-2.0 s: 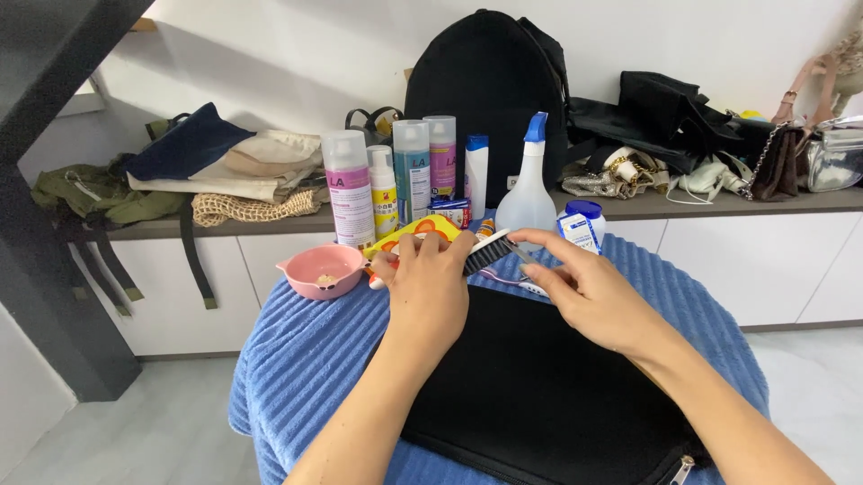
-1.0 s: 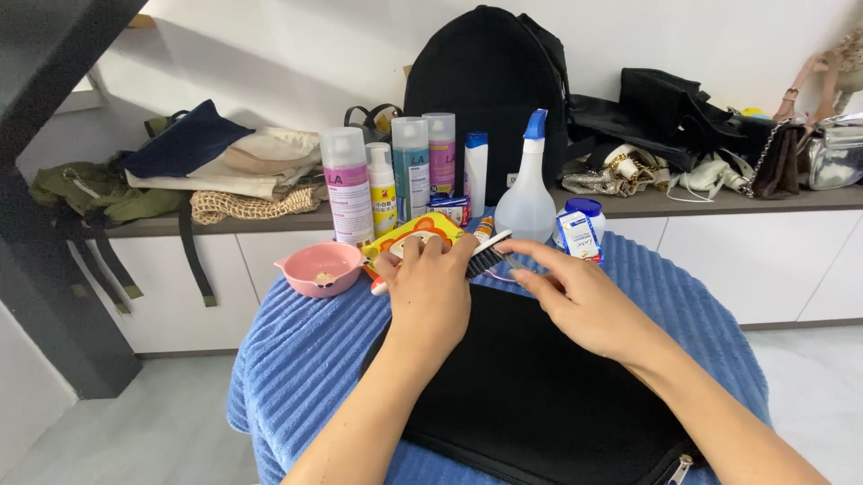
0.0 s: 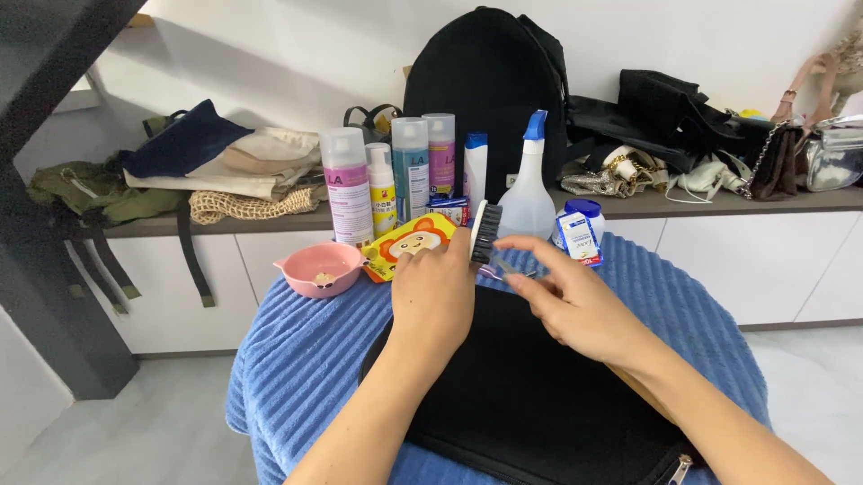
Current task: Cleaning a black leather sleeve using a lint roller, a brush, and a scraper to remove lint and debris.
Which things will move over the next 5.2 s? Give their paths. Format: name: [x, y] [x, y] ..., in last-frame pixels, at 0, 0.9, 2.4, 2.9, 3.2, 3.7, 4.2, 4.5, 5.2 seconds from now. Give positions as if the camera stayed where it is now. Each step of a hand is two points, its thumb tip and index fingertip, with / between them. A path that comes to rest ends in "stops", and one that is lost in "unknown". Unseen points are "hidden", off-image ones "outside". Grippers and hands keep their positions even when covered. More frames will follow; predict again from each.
white and red scrub brush with black bristles: [476, 256] [484, 260] [485, 260] [489, 258] [487, 259] [474, 254] [502, 272] stops
wooden-handled knife: [591, 345] hidden hidden [577, 325] [581, 326] [608, 339] [594, 341] [598, 337] [601, 341]
left hand: [462, 271]/[464, 246] [474, 281]/[472, 251] [473, 283]/[471, 254] [474, 282]/[473, 254] [470, 285]/[470, 256] [474, 268]/[465, 249] [512, 265]/[503, 245] [511, 263]/[495, 239] [520, 289]/[488, 238]
right hand: [517, 277]/[494, 247] [525, 276]/[500, 243] [523, 272]/[500, 241] [531, 269]/[503, 243] [531, 266]/[502, 241] [546, 257]/[520, 230] [520, 264]/[502, 235] [532, 254]/[508, 235] [532, 260]/[506, 238]

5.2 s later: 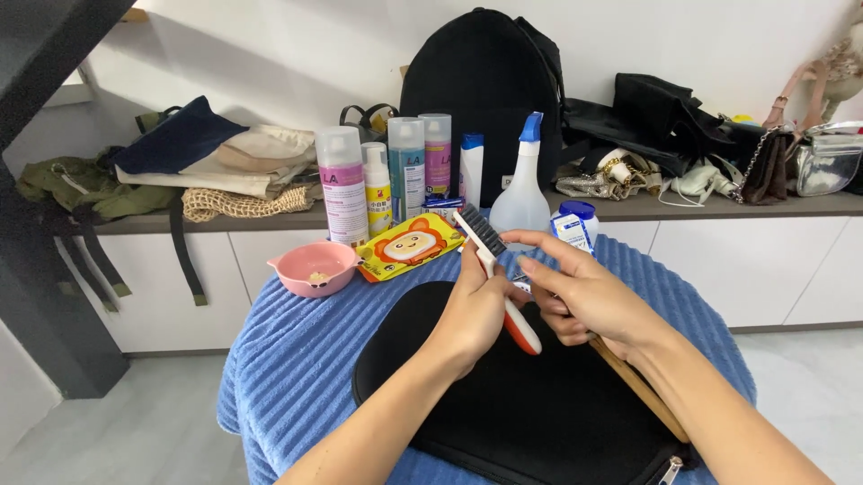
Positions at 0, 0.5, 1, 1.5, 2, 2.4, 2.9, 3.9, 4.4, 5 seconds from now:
white and red scrub brush with black bristles: [495, 275] [482, 254] [479, 251] [487, 249] [482, 250] [482, 251] [482, 253] [477, 255] [483, 254] [468, 272]
left hand: [514, 289]/[483, 239] [490, 266]/[466, 202] [482, 267]/[456, 203] [498, 271]/[471, 197] [497, 268]/[467, 198] [500, 270]/[467, 200] [496, 268]/[468, 202] [501, 274]/[477, 216] [498, 275]/[473, 214] [477, 249]/[479, 227]

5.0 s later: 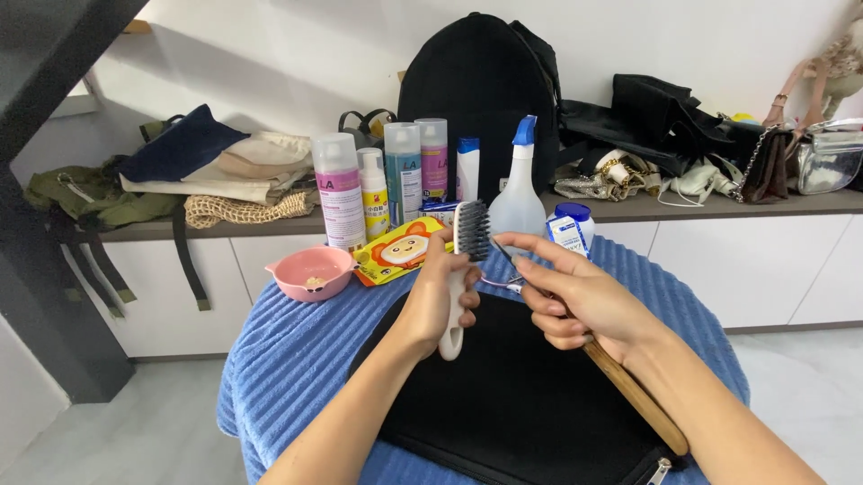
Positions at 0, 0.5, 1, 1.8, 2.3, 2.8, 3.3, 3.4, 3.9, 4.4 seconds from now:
wooden-handled knife: [589, 346] [581, 356] [580, 352] [588, 342] [595, 334] [593, 340] [593, 336] [593, 335] [599, 331] [605, 330]
left hand: [465, 253]/[470, 230] [463, 253]/[472, 231] [466, 253]/[472, 232] [475, 257]/[491, 246] [478, 259]/[494, 250] [484, 273]/[484, 253] [485, 265]/[485, 247] [486, 264]/[487, 246] [469, 253]/[487, 244] [461, 247]/[499, 258]
right hand: [521, 262]/[494, 238] [503, 283]/[475, 254] [505, 277]/[478, 255] [518, 266]/[494, 242] [531, 254]/[506, 233] [524, 267]/[504, 244] [527, 255]/[504, 236] [528, 255]/[505, 235] [536, 246]/[514, 225] [542, 244]/[515, 224]

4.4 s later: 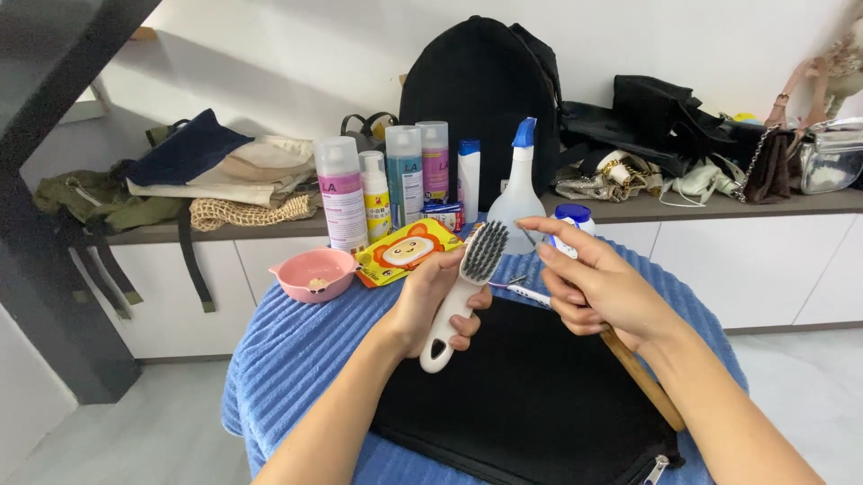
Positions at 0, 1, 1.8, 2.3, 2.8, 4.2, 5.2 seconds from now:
white and red scrub brush with black bristles: [464, 290] [483, 314] [469, 363] stops
wooden-handled knife: [605, 331] [602, 335] [593, 346] [598, 344] [600, 352] [586, 351] [586, 354]
left hand: [462, 249]/[500, 260] [485, 302]/[472, 278] [484, 259]/[484, 250] [444, 239]/[444, 245] [456, 290]/[460, 325] outside outside
right hand: [542, 246]/[515, 227] [544, 253]/[504, 239] [527, 269]/[484, 259] [533, 267]/[499, 261] [536, 278]/[535, 299] [526, 295]/[503, 286] [519, 305]/[495, 296]

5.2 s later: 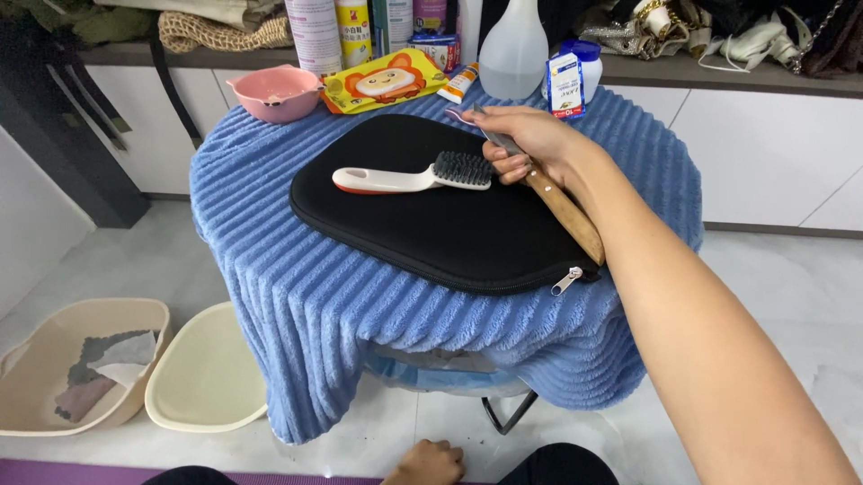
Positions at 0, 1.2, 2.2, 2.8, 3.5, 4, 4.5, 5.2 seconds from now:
white and red scrub brush with black bristles: [417, 181] [417, 181] [429, 173] [417, 107] [412, 125] [409, 99] [412, 108] [414, 112]
wooden-handled knife: [537, 179] [532, 181] [546, 177] [554, 161] [537, 151] [539, 132] [473, 125] [470, 130]
left hand: [453, 474]/[449, 473] [438, 357]/[431, 352] [448, 188]/[448, 158] [440, 100]/[429, 101] [424, 123]/[408, 147] [420, 99]/[395, 113] [421, 114]/[401, 101] [422, 121]/[404, 105]
right hand: [474, 120]/[456, 115] [470, 124]/[460, 120] [488, 86]/[470, 107] [505, 66]/[480, 72] [457, 107]/[445, 87] [457, 81]/[455, 77] [465, 129]/[448, 90] [467, 131]/[444, 98]

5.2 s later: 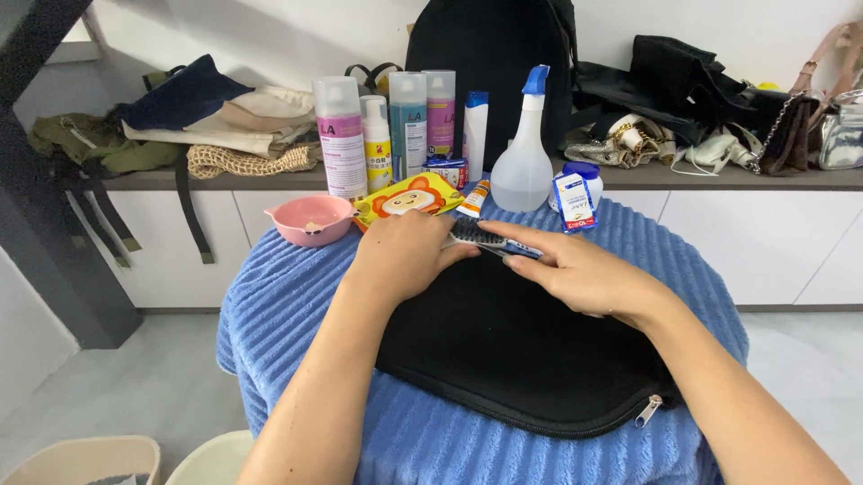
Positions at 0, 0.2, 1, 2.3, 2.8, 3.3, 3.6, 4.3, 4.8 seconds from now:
wooden-handled knife: [519, 253] [519, 254] [520, 253] [529, 260] [561, 278] [522, 256] [521, 248] [523, 248] [518, 240]

